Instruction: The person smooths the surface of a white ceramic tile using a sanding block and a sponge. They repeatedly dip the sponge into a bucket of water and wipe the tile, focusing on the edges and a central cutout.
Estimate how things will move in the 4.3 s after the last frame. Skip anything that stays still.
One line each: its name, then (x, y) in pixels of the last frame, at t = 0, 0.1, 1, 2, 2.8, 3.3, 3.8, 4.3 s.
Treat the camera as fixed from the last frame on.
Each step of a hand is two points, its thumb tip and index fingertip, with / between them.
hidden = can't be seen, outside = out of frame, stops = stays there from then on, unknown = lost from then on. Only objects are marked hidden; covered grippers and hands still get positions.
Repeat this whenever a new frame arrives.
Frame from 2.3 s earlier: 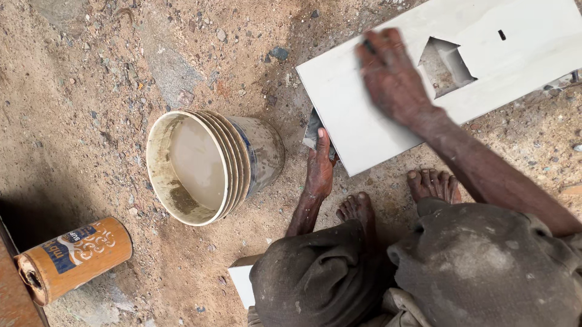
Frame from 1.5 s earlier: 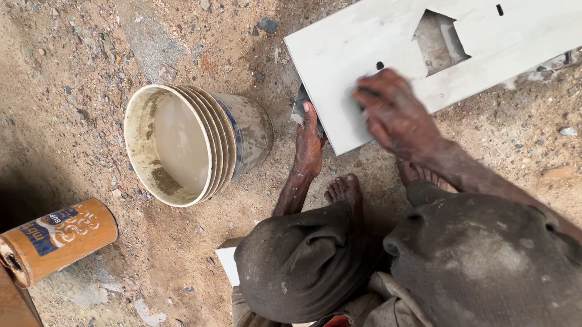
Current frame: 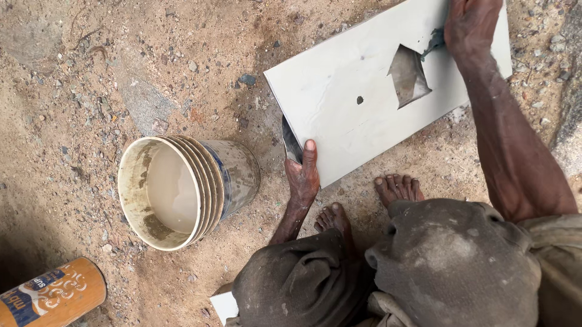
white panel with house-shaped cutout: (400, 84) (401, 82) (396, 80) (391, 85) (388, 84) (387, 86) (388, 90) (394, 84)
dark green cloth sponge: (438, 39) (444, 28) (384, 67) (453, 81) (425, 38) (437, 14) outside (536, 93)
dark gray sandpaper piece: (291, 142) (290, 141) (288, 142) (284, 144) (280, 145) (279, 146) (282, 152) (290, 144)
left hand: (311, 145)/(316, 156) (309, 144)/(314, 153) (306, 144)/(311, 146) (301, 146)/(305, 144) (299, 145)/(303, 161) (300, 145)/(302, 153) (303, 160)/(297, 155) (310, 144)/(310, 152)
right hand: outside outside (366, 84)/(359, 59) (434, 93)/(434, 82) (426, 61)/(425, 40) (444, 25)/outside outside (560, 79)/(550, 74)

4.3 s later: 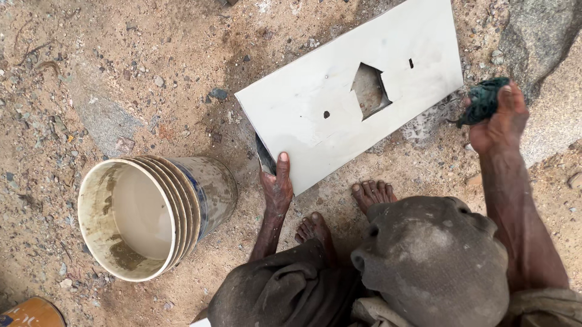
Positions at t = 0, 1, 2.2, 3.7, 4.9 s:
white panel with house-shaped cutout: (362, 94) (364, 65) (362, 87) (362, 83) (356, 86)
dark green cloth sponge: (484, 100) (187, 191) (355, 102) (337, 18) (424, 6)
dark gray sandpaper piece: (266, 156) hidden (272, 134) (252, 129) (247, 139)
left hand: (286, 156)/(286, 162) (319, 97)/(323, 82) (281, 139)/(283, 132) (277, 144)/(269, 131) (266, 155)/(263, 139)
right hand: (502, 87)/(494, 83) (200, 190)/(196, 178) (347, 116)/(342, 94) (340, 43)/(337, 13) (421, 14)/outside

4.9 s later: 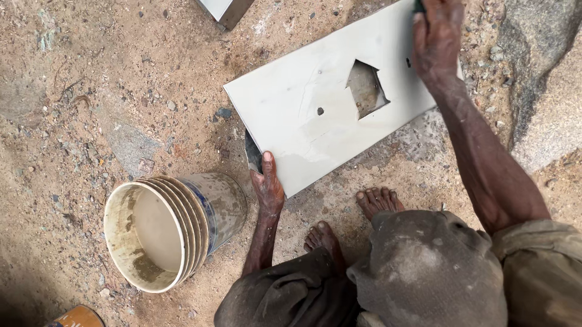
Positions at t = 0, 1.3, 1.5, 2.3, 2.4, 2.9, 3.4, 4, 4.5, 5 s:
white panel with house-shaped cutout: (356, 93) (427, 71) (411, 68) (391, 64) (404, 64) (420, 59) (396, 31) (387, 10) (391, 100) (385, 92)
dark green cloth sponge: (419, 7) (541, 100) (531, 107) (172, 160) (153, 187) (146, 193) (170, 227) (117, 219) (182, 209) (224, 146)
dark gray sandpaper piece: (254, 153) (322, 126) (314, 116) (320, 73) (333, 69) (337, 67) (341, 66) hidden hidden (327, 94)
left hand: (274, 167)/(269, 152) (338, 130)/(328, 92) (328, 119)/(319, 84) (326, 77)/(322, 54) (343, 65)/(332, 46) (378, 43)/(353, 21) (357, 76)/(337, 52) (359, 76)/(342, 53) (352, 70)/(322, 45) (327, 90)/(329, 75)
right hand: (417, 15)/outside outside/(561, 95) outside/(567, 88) (167, 167)/(162, 169) (145, 192)/(151, 191) (114, 206)/(142, 192) (143, 233)/(158, 222) (116, 238)/(133, 222) (185, 217)/(189, 198) (205, 158)/(210, 142)

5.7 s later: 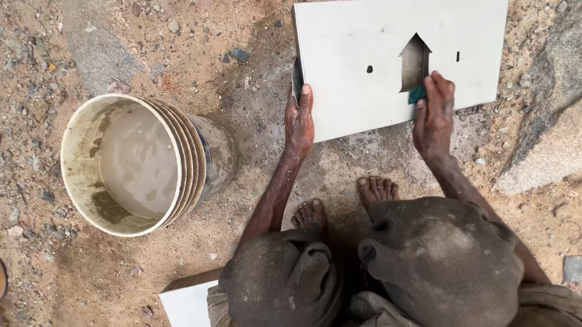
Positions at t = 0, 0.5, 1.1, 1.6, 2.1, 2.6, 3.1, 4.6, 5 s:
white panel with house-shaped cutout: (402, 67) (405, 66) (389, 70) (376, 72) (387, 78) (398, 74) (413, 65) outside outside
dark green cloth sponge: (418, 94) (396, 67) outside outside (483, 0) (420, 83) (375, 117) (475, 138) outside
dark gray sandpaper piece: (296, 80) (292, 85) (272, 87) (260, 90) (264, 104) (264, 102) (278, 88) outside (386, 25)
left hand: (305, 91)/(301, 83) (297, 95)/(307, 98) (281, 97)/(281, 100) (272, 113)/(269, 100) (276, 128)/(275, 115) (274, 130)/(277, 114) (291, 114)/(292, 94) outside (386, 17)/(369, 47)
right hand: (407, 100)/(411, 78) (384, 75)/(383, 50) (420, 1)/outside (340, 24)/outside (479, 3)/outside (431, 89)/(438, 67) (372, 132)/(378, 111) (523, 131)/(499, 110) outside

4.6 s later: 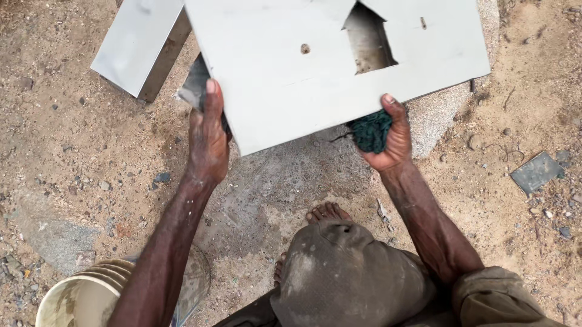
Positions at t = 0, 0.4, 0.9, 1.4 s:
white panel with house-shaped cutout: (346, 47) (515, 46) (500, 64) (491, 63)
dark green cloth sponge: (370, 131) (487, 112) (476, 113) (338, 121)
dark gray sandpaper piece: (197, 86) (248, 100) (228, 122) (227, 143)
left hand: (209, 100)/(225, 93) (237, 101)/(252, 116) (218, 124)/(232, 127) (220, 155)/(232, 155)
right hand: (392, 109)/(373, 101) (508, 86)/(498, 82) (497, 92)/(484, 95) (355, 95)/(343, 106)

